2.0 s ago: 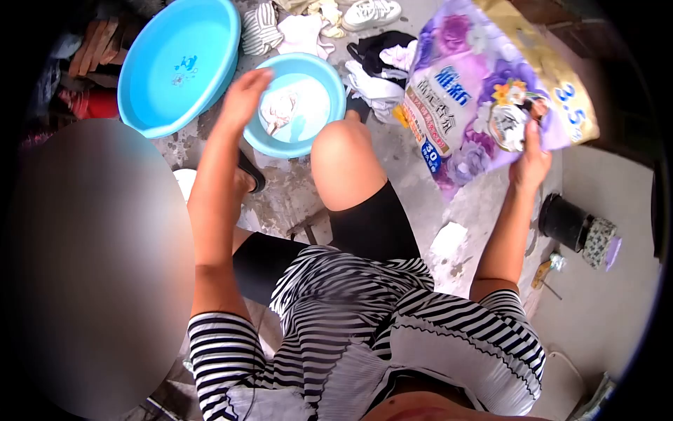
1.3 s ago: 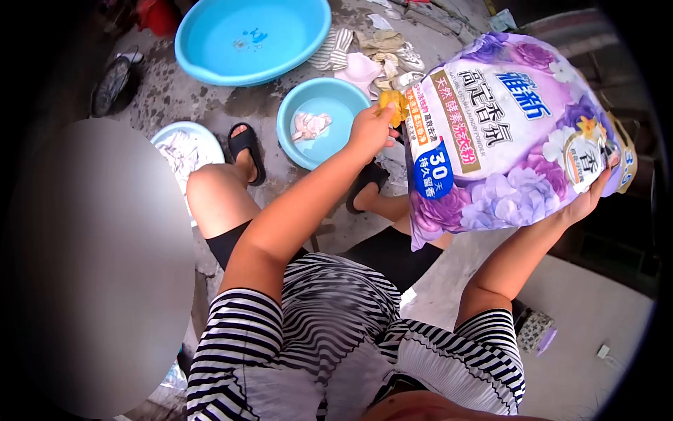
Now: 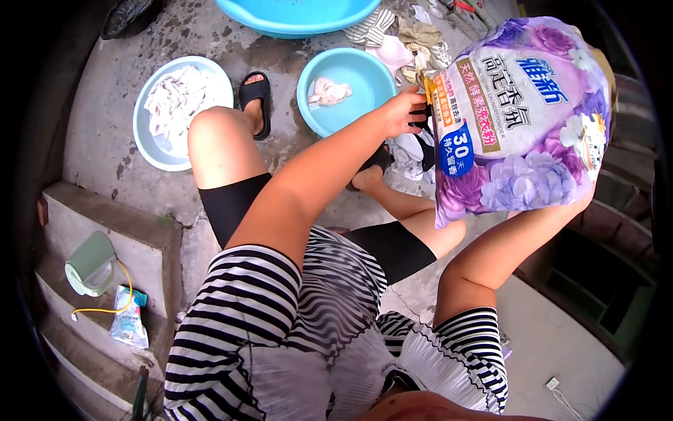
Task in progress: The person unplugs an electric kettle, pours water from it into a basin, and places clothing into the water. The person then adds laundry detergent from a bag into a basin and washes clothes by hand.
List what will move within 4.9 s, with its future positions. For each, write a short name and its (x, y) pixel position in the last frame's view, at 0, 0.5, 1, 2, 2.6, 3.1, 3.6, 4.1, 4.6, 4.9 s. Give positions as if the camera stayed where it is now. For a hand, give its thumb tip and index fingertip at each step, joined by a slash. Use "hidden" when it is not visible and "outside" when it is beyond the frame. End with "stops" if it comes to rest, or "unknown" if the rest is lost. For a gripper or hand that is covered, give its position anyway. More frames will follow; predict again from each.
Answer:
purple floral detergent bag: (517, 118) (514, 122) (515, 122) (503, 104) (475, 76) (466, 72) (454, 71) (444, 63) (455, 77) (452, 72)
left hand: (426, 97)/(422, 89) (424, 98)/(421, 79) (427, 98)/(432, 68) (406, 69)/(410, 71) (394, 79)/(388, 58) (385, 63)/(386, 59) (384, 67)/(382, 63) (382, 65)/(382, 61) (382, 74)/(385, 77) (371, 72)/(379, 75)
right hand: (592, 151)/(584, 128) (578, 136)/(571, 121) (574, 139)/(570, 122) (577, 116)/(564, 93) (545, 76)/(522, 50) (532, 83)/(511, 63) (515, 75)/(505, 58) (491, 59)/(479, 46) (512, 78)/(504, 63) (510, 84)/(506, 68)

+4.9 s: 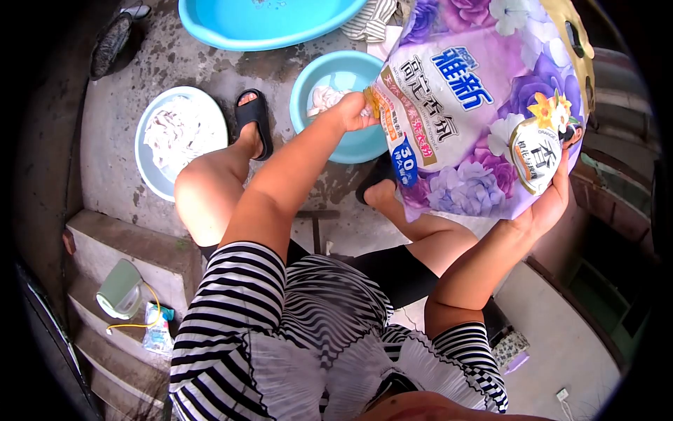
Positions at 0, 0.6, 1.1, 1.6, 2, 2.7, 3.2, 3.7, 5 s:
purple floral detergent bag: (482, 107) (482, 105) (464, 103) (485, 104) (486, 108) (485, 96) (484, 109) (433, 14) (370, 20)
left hand: (378, 93)/(389, 95) (390, 103)/(390, 90) (391, 91)/(389, 80) (392, 94)/(389, 92) (380, 99)/(385, 101) (366, 105)/(368, 108) (379, 108)/(381, 100) (351, 87)/(362, 89) (333, 104)/(340, 108)
right hand: (561, 153)/(559, 126) (552, 137)/(542, 109) (523, 118)/(505, 92) (560, 145)/(551, 113) (564, 143)/(561, 117) (563, 144)/(559, 114) (560, 135)/(547, 111) (540, 110)/(517, 80) (455, 66)/(418, 59)

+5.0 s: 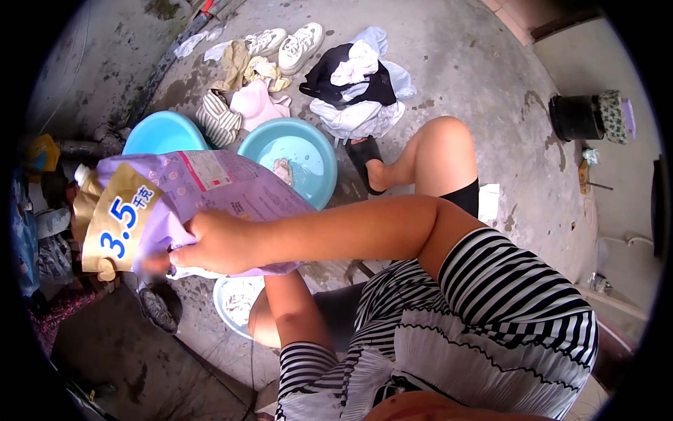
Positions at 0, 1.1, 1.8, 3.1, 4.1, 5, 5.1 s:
purple floral detergent bag: (184, 200) (173, 156) (211, 147) (182, 186) (203, 189) (336, 50) (362, 40)
left hand: (262, 208)/(271, 199) (260, 187)/(270, 180) (264, 195)/(272, 190) (271, 202)/(278, 199) (265, 194)/(272, 193) (274, 197)/(275, 193) (276, 195)/(277, 190)
right hand: (176, 259)/(183, 254) (197, 188)/(202, 190) (227, 158)/(230, 158) (205, 204)/(213, 203) (223, 196)/(233, 188) outside (445, 3)/outside

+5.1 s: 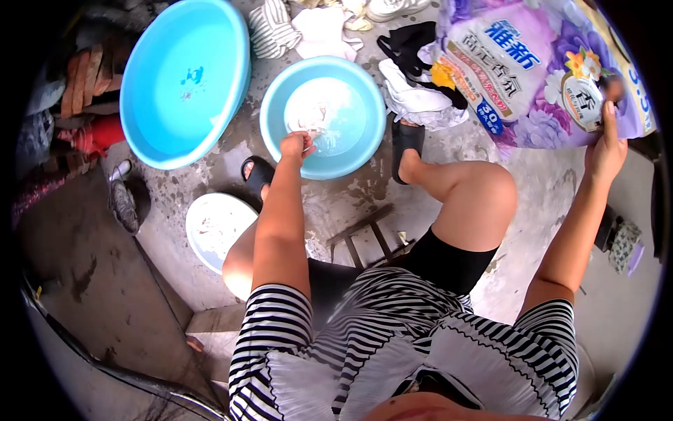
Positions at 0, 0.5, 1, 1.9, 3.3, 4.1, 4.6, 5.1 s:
purple floral detergent bag: (536, 72) (527, 137) (528, 159) stops
pale pink cloth: (429, 53) (429, 53) (429, 53) (429, 53) (444, 50) (337, 126) (326, 135) (327, 137)
black garment: (408, 48) (408, 48) (408, 48) (408, 48) (408, 48) (408, 48) (408, 48) (444, 30)
white garment: (421, 101) (421, 101) (421, 101) (431, 92) (426, 103) (442, 110) (430, 114) (425, 111)
left hand: (303, 139)/(307, 133) (320, 129)/(321, 126) (323, 125)/(325, 125) (323, 130)/(319, 125) (305, 134)/(314, 134) (323, 105)/(327, 102) (305, 114)/(315, 106) (305, 115)/(317, 114)
right hand: (607, 101)/(606, 91) (538, 174)/(545, 170) (459, 147)/(457, 149) (463, 94)/(462, 98) (440, 67)/(440, 61) (451, 129)/(448, 125) (465, 133)/(465, 134) (470, 79)/(467, 75)

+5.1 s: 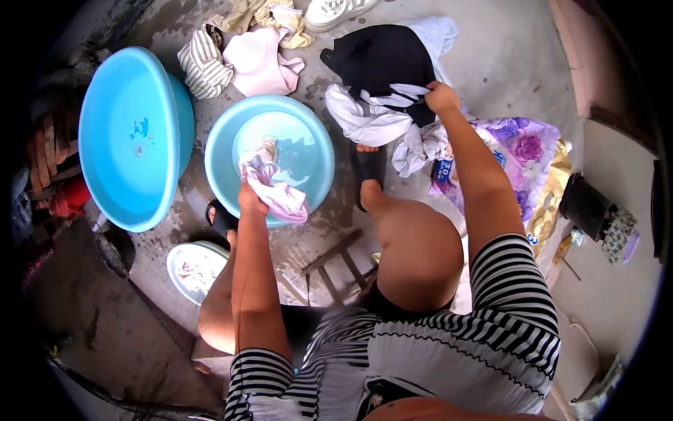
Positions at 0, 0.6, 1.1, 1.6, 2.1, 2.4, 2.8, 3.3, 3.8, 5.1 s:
pale pink cloth: (273, 189) (272, 192) (260, 184) (246, 184) (249, 242) (249, 242) (257, 169) (271, 160) (255, 155) (247, 145)
black garment: (381, 61) (354, 25) (284, 48) stops
grey garment with black stripes: (433, 44) (433, 44) (397, 63) (433, 98) (484, 102) (424, 108) stops
small wet pinkish-white cloth: (266, 151) (266, 151) (266, 151) hidden hidden hidden hidden (265, 170) hidden (275, 144)
left hand: (246, 171)/(260, 164) (253, 180)/(264, 170) (230, 179)/(242, 174) (266, 165)/(274, 159) (176, 269)/(192, 245) (173, 285)/(186, 259) (265, 179)/(243, 160) (287, 160)/(270, 138) (274, 162)/(259, 143) (259, 157)/(253, 147)
right hand: (435, 92)/(431, 86) outside (375, 93)/(370, 90) (497, 135)/(494, 121) (586, 166)/(595, 147) (495, 222)/(504, 189) (292, 239)/(278, 222) (301, 231)/(287, 209) (304, 241)/(291, 218) (295, 250)/(281, 229)

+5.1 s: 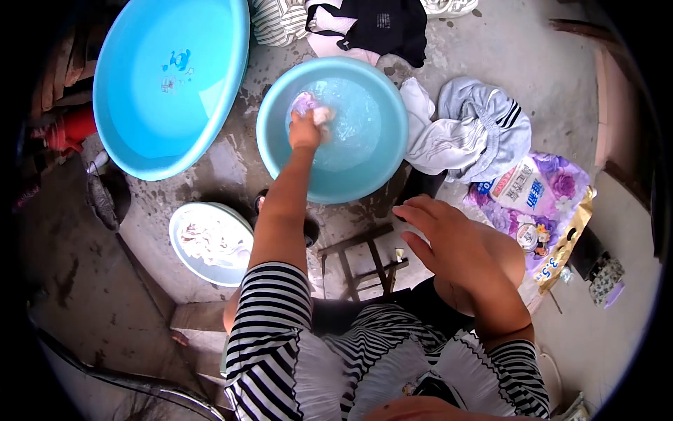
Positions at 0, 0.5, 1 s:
pale pink cloth: (306, 107) (321, 114) (338, 114)
small wet pinkish-white cloth: (323, 116) (331, 120) (348, 119)
left hand: (318, 124)/(312, 112) (323, 121)/(304, 107) (336, 122)/(337, 111)

